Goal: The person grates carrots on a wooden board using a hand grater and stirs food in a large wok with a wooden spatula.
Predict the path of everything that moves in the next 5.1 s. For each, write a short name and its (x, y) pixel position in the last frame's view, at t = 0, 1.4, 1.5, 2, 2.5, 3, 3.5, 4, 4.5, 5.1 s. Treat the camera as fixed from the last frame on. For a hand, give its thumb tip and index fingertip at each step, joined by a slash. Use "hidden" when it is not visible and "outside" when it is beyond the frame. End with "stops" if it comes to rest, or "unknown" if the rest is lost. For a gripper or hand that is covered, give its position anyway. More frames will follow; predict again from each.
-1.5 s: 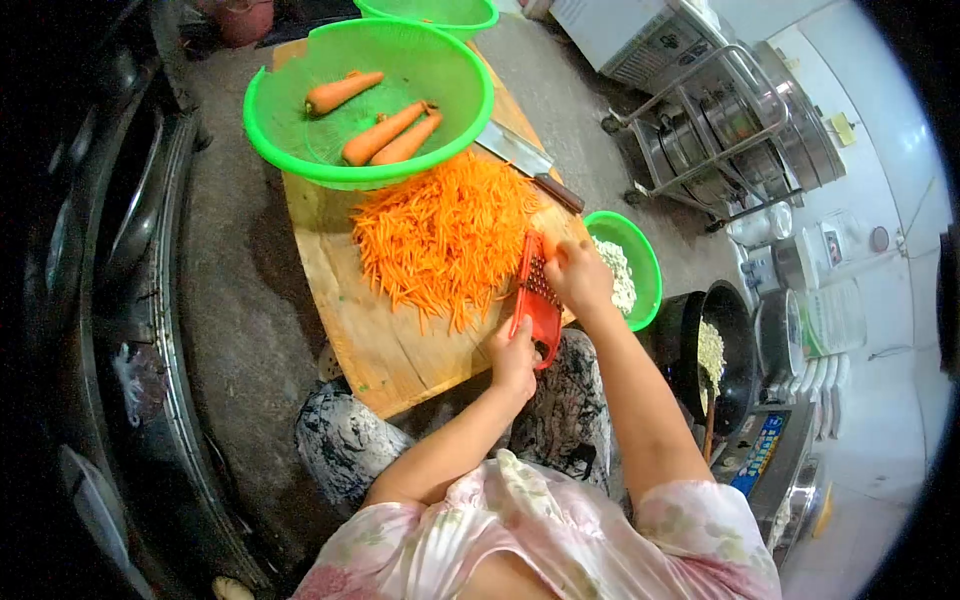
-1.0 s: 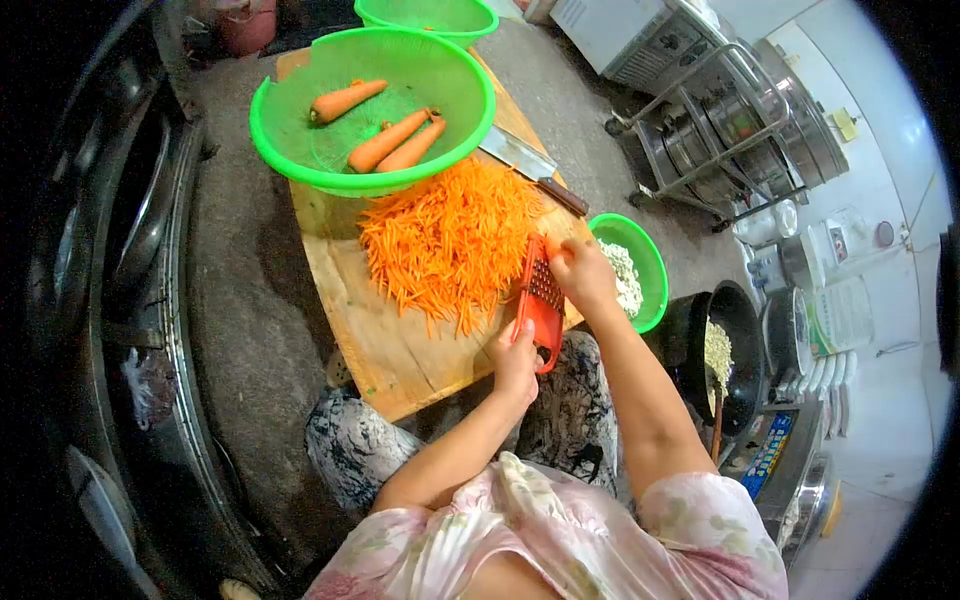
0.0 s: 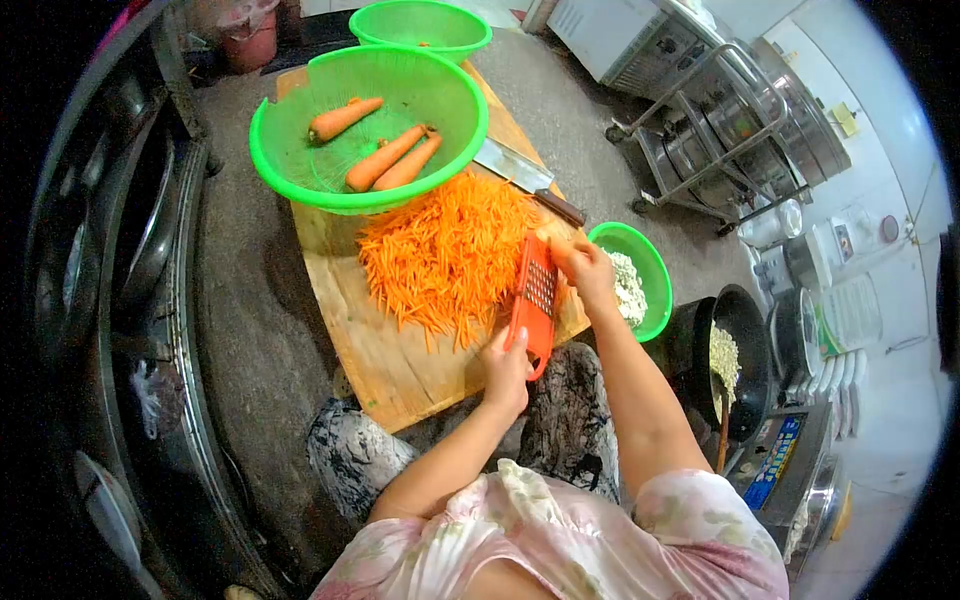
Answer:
red-orange hand grater: (534, 303) (515, 295) (519, 300) (521, 301) (518, 301) (493, 264) (511, 269) (532, 287) (532, 292) (524, 306)
partly grated carrot: (559, 250) (526, 253) (535, 241) (532, 241) (535, 240) (502, 256) (519, 310) (525, 314) (519, 313) (526, 246)
left hand: (523, 327)/(526, 322) (486, 298)/(493, 321) (489, 305)/(496, 328) (489, 305)/(498, 326) (489, 311)/(498, 327) (463, 288)/(478, 304) (477, 301)/(487, 322) (496, 312)/(511, 319) (495, 315)/(512, 317) (490, 307)/(500, 323)
right hand: (573, 253)/(576, 245) (526, 248)/(538, 237) (540, 239)/(550, 237) (538, 241)/(547, 238) (535, 234)/(546, 238) (503, 259)/(510, 255) (515, 324)/(527, 309) (525, 330)/(533, 317) (522, 331)/(531, 322) (527, 235)/(539, 242)

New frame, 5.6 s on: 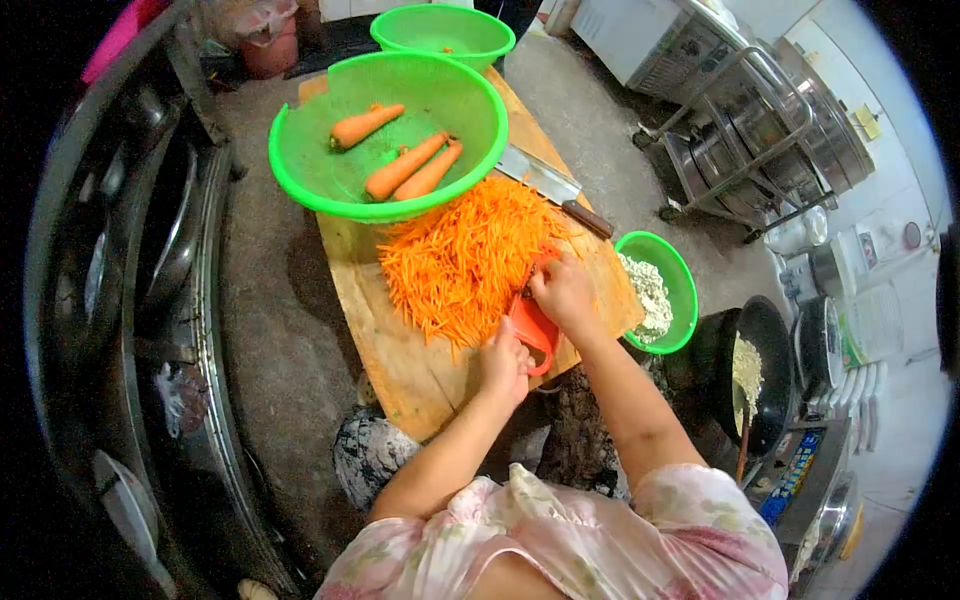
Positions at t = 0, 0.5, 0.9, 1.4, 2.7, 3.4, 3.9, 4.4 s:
red-orange hand grater: (534, 316) (534, 330) (515, 289) (495, 268) (556, 313) (557, 307) (551, 302) (523, 295)
partly grated carrot: (540, 270) (560, 250) (609, 317) (533, 277) (555, 339) (550, 334) (563, 270) (531, 230)
left hand: (503, 317)/(510, 338) (502, 335)/(506, 356) (483, 321)/(497, 327) (464, 313)/(472, 333) (524, 332)/(526, 354) (523, 325)/(529, 345) (517, 319)/(522, 340) (492, 312)/(496, 338)
right hand: (538, 274)/(545, 267) (559, 244)/(566, 252) (622, 304)/(617, 309) (530, 275)/(538, 269) (562, 335)/(569, 338) (555, 319)/(565, 324) (571, 254)/(578, 262) (534, 206)/(539, 217)

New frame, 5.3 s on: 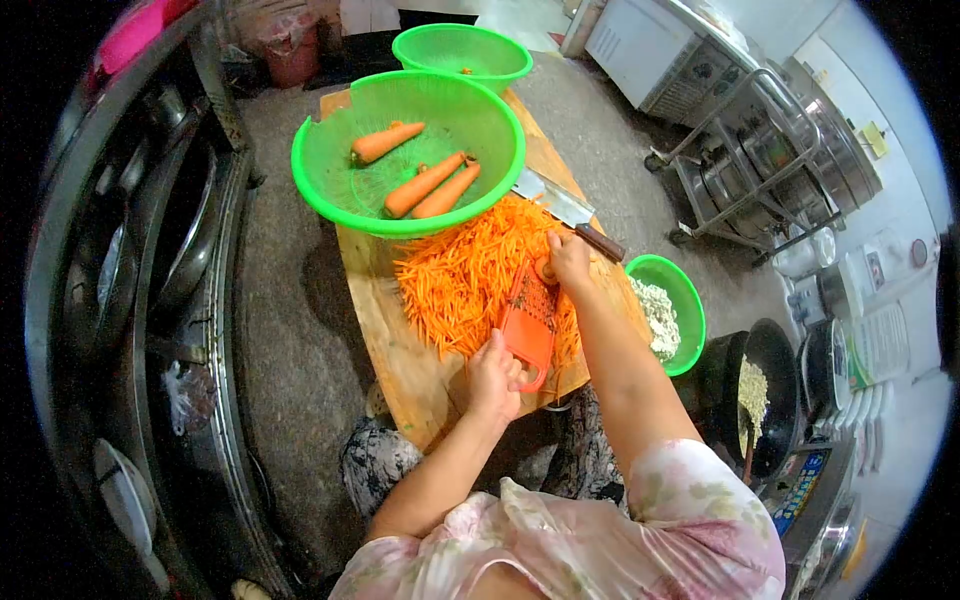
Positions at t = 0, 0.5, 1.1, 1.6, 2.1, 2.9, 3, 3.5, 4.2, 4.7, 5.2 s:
red-orange hand grater: (530, 319) (526, 309) (529, 324) (530, 324) (523, 311) (524, 301) (528, 305) (535, 313) (545, 328) (561, 333) (560, 333)
partly grated carrot: (546, 267) (525, 316) (543, 252) (555, 268) (625, 331) (577, 279) (572, 283) (555, 323) (568, 299) (580, 307) (578, 294)
left hand: (493, 331)/(500, 358) (491, 332)/(499, 355) (489, 337)/(497, 357) (494, 336)/(502, 358) (496, 339)/(511, 343) (498, 332)/(514, 336) (503, 333)/(518, 338) (506, 335)/(519, 346) (517, 338)/(523, 356) (531, 344)/(533, 362) (529, 340)/(532, 359)
right hand: (549, 234)/(556, 248) (522, 301)/(532, 309) (538, 226)/(547, 239) (548, 270)/(558, 259) (617, 324)/(636, 317) (572, 283)/(584, 266) (567, 292)/(577, 270) (558, 334)/(566, 310) (572, 303)/(578, 286) (582, 311)/(589, 296) (580, 299)/(589, 285)

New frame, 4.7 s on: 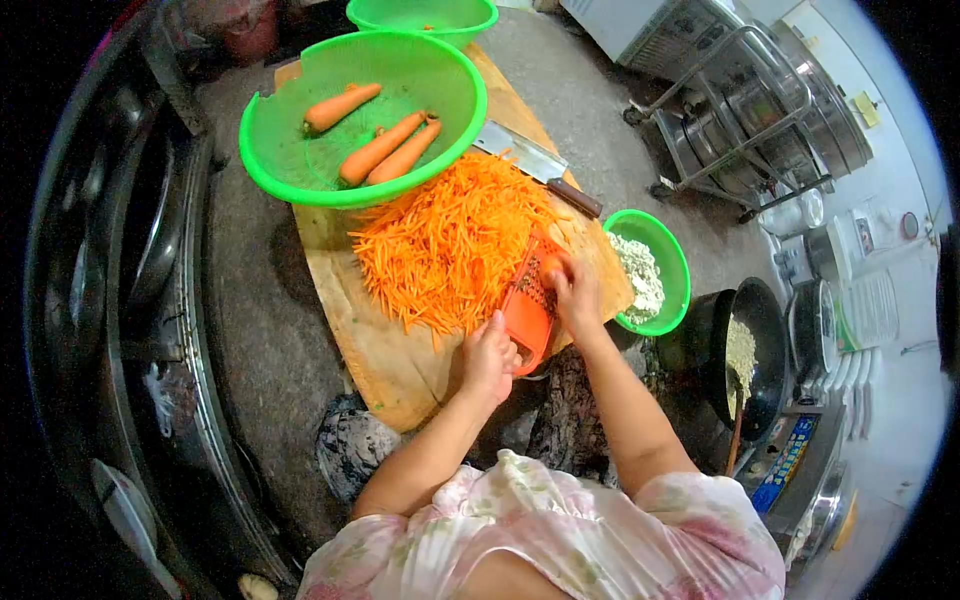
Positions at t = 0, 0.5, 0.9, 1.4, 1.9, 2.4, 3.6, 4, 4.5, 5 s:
red-orange hand grater: (531, 300) (530, 299) (532, 303) (541, 307) (537, 302) (536, 302) (533, 307) (529, 314) stops
partly grated carrot: (554, 268) (551, 255) (550, 276) (575, 280) (543, 319) (550, 304) (556, 261) (559, 304) (556, 285) hidden
right hand: (556, 274)/(563, 257) (553, 260)/(563, 244) (549, 281)/(557, 265) (571, 284)/(574, 263) (554, 332)/(551, 319) (546, 302)/(557, 296) (553, 258)/(562, 259) (557, 310)/(562, 298) (548, 286)/(556, 277) (529, 153)/(525, 124)

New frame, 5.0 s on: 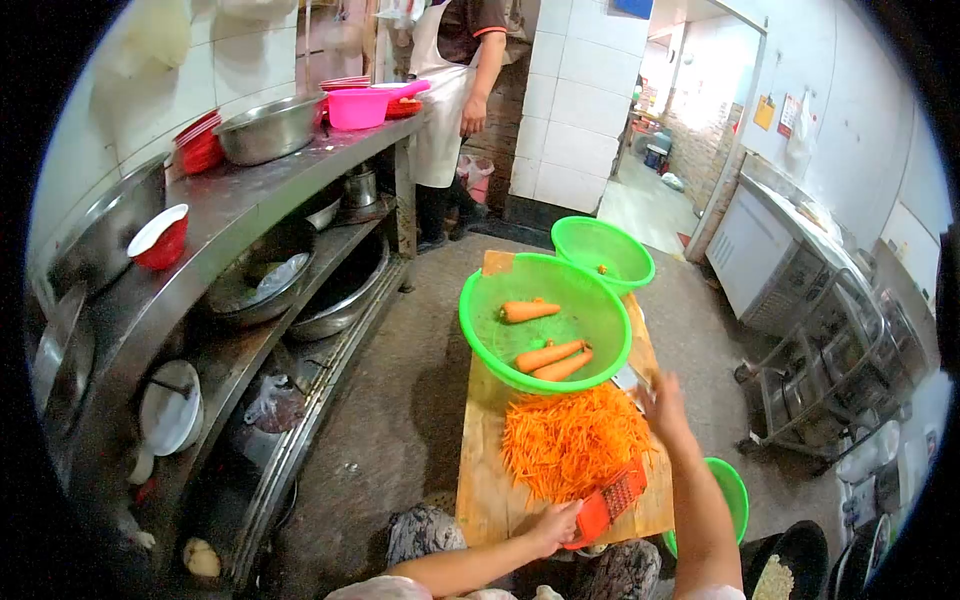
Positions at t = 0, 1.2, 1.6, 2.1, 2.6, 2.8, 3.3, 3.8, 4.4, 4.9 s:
red-orange hand grater: (607, 502) (670, 508) (673, 500) (656, 483) (656, 490) (647, 492) (653, 489) (675, 484) (654, 483) (670, 483)
left hand: (578, 501)/(578, 513) (640, 508)/(632, 523) (643, 497)/(633, 514) (628, 479)/(623, 499) (629, 487)/(626, 507) (619, 491)/(616, 511) (627, 487)/(622, 508) (648, 482)/(646, 501) (624, 482)/(621, 504) (643, 479)/(638, 503)
right hand: (645, 391)/(648, 372) outside unknown

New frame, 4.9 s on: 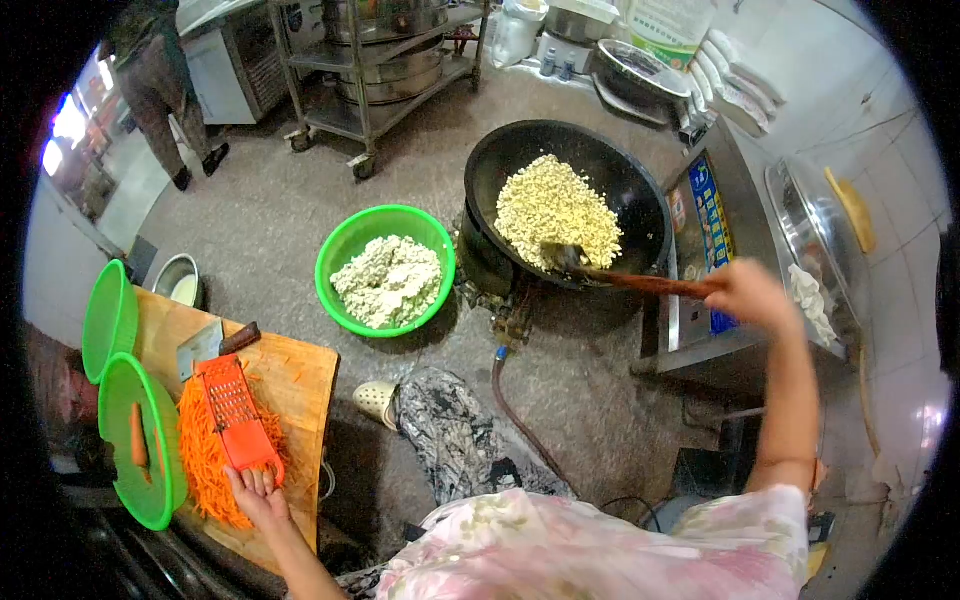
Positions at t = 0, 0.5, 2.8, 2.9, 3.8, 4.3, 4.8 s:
red-orange hand grater: (238, 421) (238, 450) hidden hidden (245, 390) (272, 361) (264, 388)
long wooden-handled spatula: (638, 282) (565, 235) hidden hidden (591, 251) (578, 274) (640, 271)
left hand: (220, 467)/(243, 483) (227, 497)/(243, 500) unknown
right hand: (713, 304)/(709, 292) (579, 262)/(583, 258) unknown

